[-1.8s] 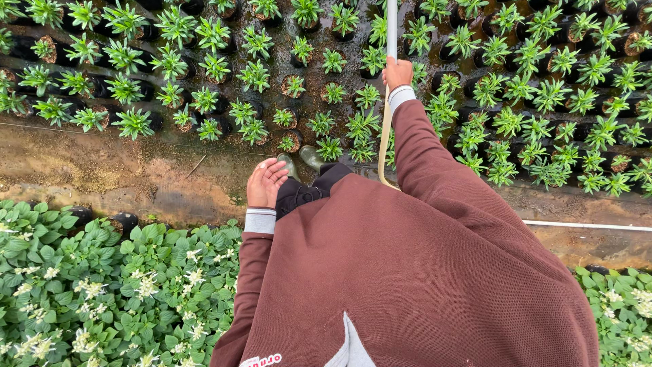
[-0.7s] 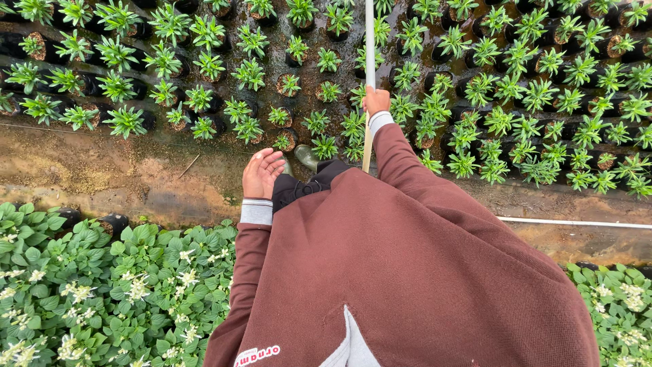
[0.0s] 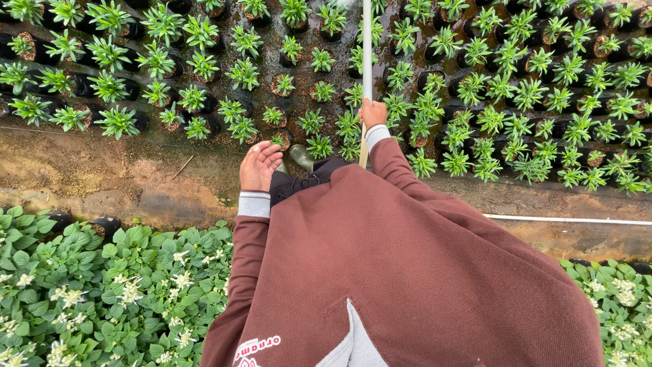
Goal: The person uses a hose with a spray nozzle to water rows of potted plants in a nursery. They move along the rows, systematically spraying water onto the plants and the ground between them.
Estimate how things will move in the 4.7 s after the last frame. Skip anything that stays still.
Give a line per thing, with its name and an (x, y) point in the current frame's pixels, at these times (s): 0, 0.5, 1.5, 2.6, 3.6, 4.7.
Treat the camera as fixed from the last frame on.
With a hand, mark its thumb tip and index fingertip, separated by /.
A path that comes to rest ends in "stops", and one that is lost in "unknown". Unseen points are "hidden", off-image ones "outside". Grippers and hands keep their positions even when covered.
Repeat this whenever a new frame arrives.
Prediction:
gray spray wand with cream hose: (367, 56) (363, 66) (358, 76) (337, 126) (342, 150) (365, 172)
right hand: (362, 86)/(357, 101) (360, 101)/(356, 113) (358, 112)/(354, 124) (340, 167)/(338, 177) (351, 196)/(349, 203) (370, 219)/(366, 228)

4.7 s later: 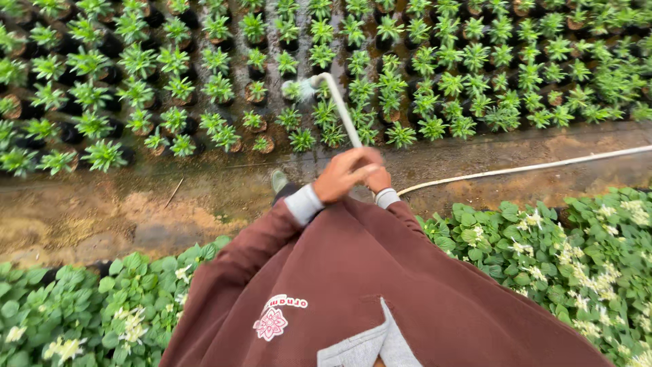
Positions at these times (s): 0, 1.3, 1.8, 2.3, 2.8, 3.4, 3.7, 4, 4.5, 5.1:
gray spray wand with cream hose: (343, 112) (348, 132) (349, 142) (343, 143) (345, 138) (349, 149) (349, 149) (347, 148) (330, 145) (314, 150)
left hand: (376, 170)/(380, 164) (526, 207)/(547, 190) unknown
right hand: (360, 158)/(359, 171) (380, 172)/(381, 185) (375, 179)/(377, 191) (371, 180)/(373, 189) (374, 178)/(376, 187) (382, 179)/(387, 189) (381, 181)/(386, 192) (378, 180)/(382, 190) (357, 172)/(363, 183) (340, 174)/(349, 183)

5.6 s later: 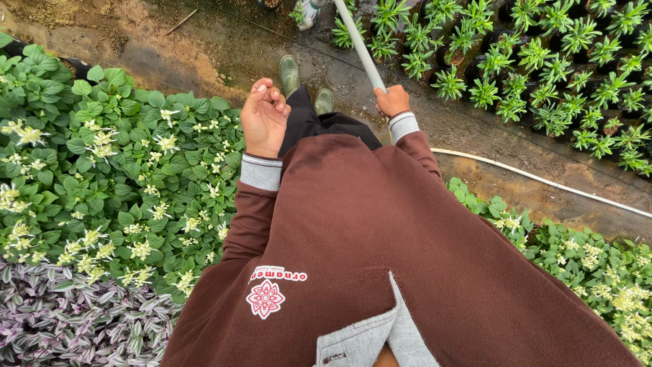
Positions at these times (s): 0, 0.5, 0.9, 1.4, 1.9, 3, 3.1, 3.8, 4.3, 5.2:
gray spray wand with cream hose: (360, 46) (354, 15) (345, 2) outside outside outside outside outside outside outside
left hand: (262, 89)/(266, 83) (223, 53)/(228, 48) (166, 1)/outside outside (188, 12)/(192, 8) (221, 3)/(231, 3) (212, 4)/(220, 3) (206, 14)/(212, 13) outside outside
right hand: (375, 87)/(378, 103) (368, 60)/(371, 78) (364, 55)/(366, 72) (364, 51)/(366, 67) (353, 14)/(358, 36) outside/(359, 10) outside/(360, 4) outside outside outside

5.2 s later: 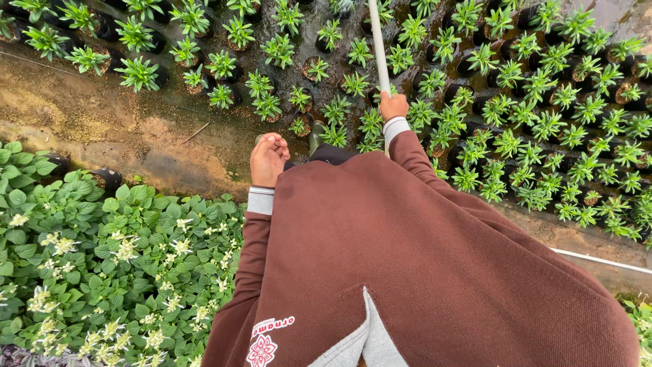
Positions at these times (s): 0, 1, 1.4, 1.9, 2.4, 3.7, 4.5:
gray spray wand with cream hose: (380, 49) (389, 34) (398, 27) (397, 8) outside outside outside
left hand: (270, 139)/(276, 138) (273, 135)/(278, 134) (273, 135)/(279, 134) (284, 130)/(292, 130) (279, 128)/(286, 128) (272, 113)/(280, 112) (262, 118)/(271, 117)
right hand: (381, 82)/(380, 101) (387, 67)/(385, 85) (395, 57)/(391, 76) (393, 55)/(390, 76) (398, 43)/(394, 64) (409, 2)/(406, 24) outside/(385, 16)

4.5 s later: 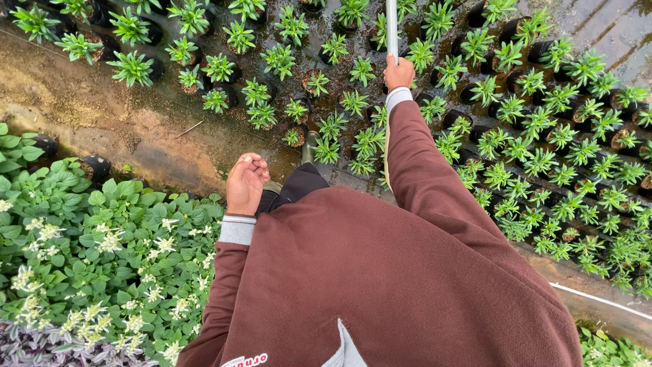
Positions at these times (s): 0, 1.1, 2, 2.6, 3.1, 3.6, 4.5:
gray spray wand with cream hose: (392, 33) (386, 29) (360, 47) (354, 55) (339, 65) (334, 65) (337, 87)
left hand: (247, 159)/(255, 158) (243, 162)/(251, 160) (234, 175)/(242, 173) (238, 177)/(246, 176) (242, 175)/(250, 175) (242, 175)/(249, 175) (257, 180)/(264, 179)
right hand: (389, 43)/(384, 61) (382, 44)/(380, 63) (359, 73)/(359, 90) (353, 85)/(355, 99) (343, 108)/(344, 122) (338, 111)/(341, 124) (340, 125)/(342, 138)

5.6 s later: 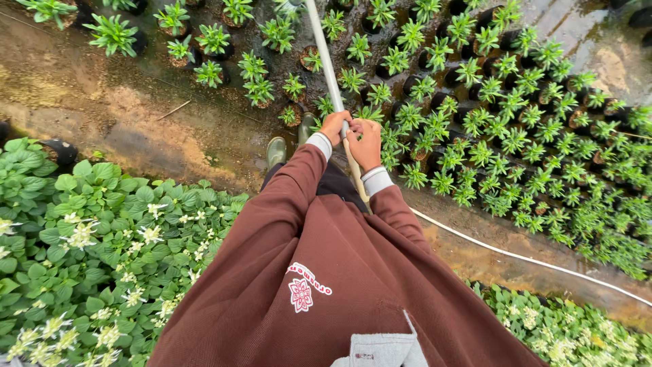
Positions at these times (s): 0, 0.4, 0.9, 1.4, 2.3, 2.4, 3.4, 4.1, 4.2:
gray spray wand with cream hose: (327, 63) (310, 84) (299, 102) (304, 119) (297, 146) (297, 146) (308, 159) (313, 171) (313, 173)
left hand: (357, 110)/(357, 112) (345, 129)/(341, 135) (333, 147)/(329, 150) (332, 150)/(328, 153) (326, 165)/(321, 170) (325, 166)/(321, 170) (333, 169)/(330, 173) (337, 175)/(334, 183) (336, 175)/(333, 183)
right hand: (346, 126)/(352, 117) (356, 158)/(362, 149) (353, 181)/(357, 175) (366, 206)/(365, 201) (371, 214)/(368, 209) (372, 213)/(369, 208) (374, 214)/(372, 208) (358, 219)/(351, 215) (358, 220)/(351, 216)

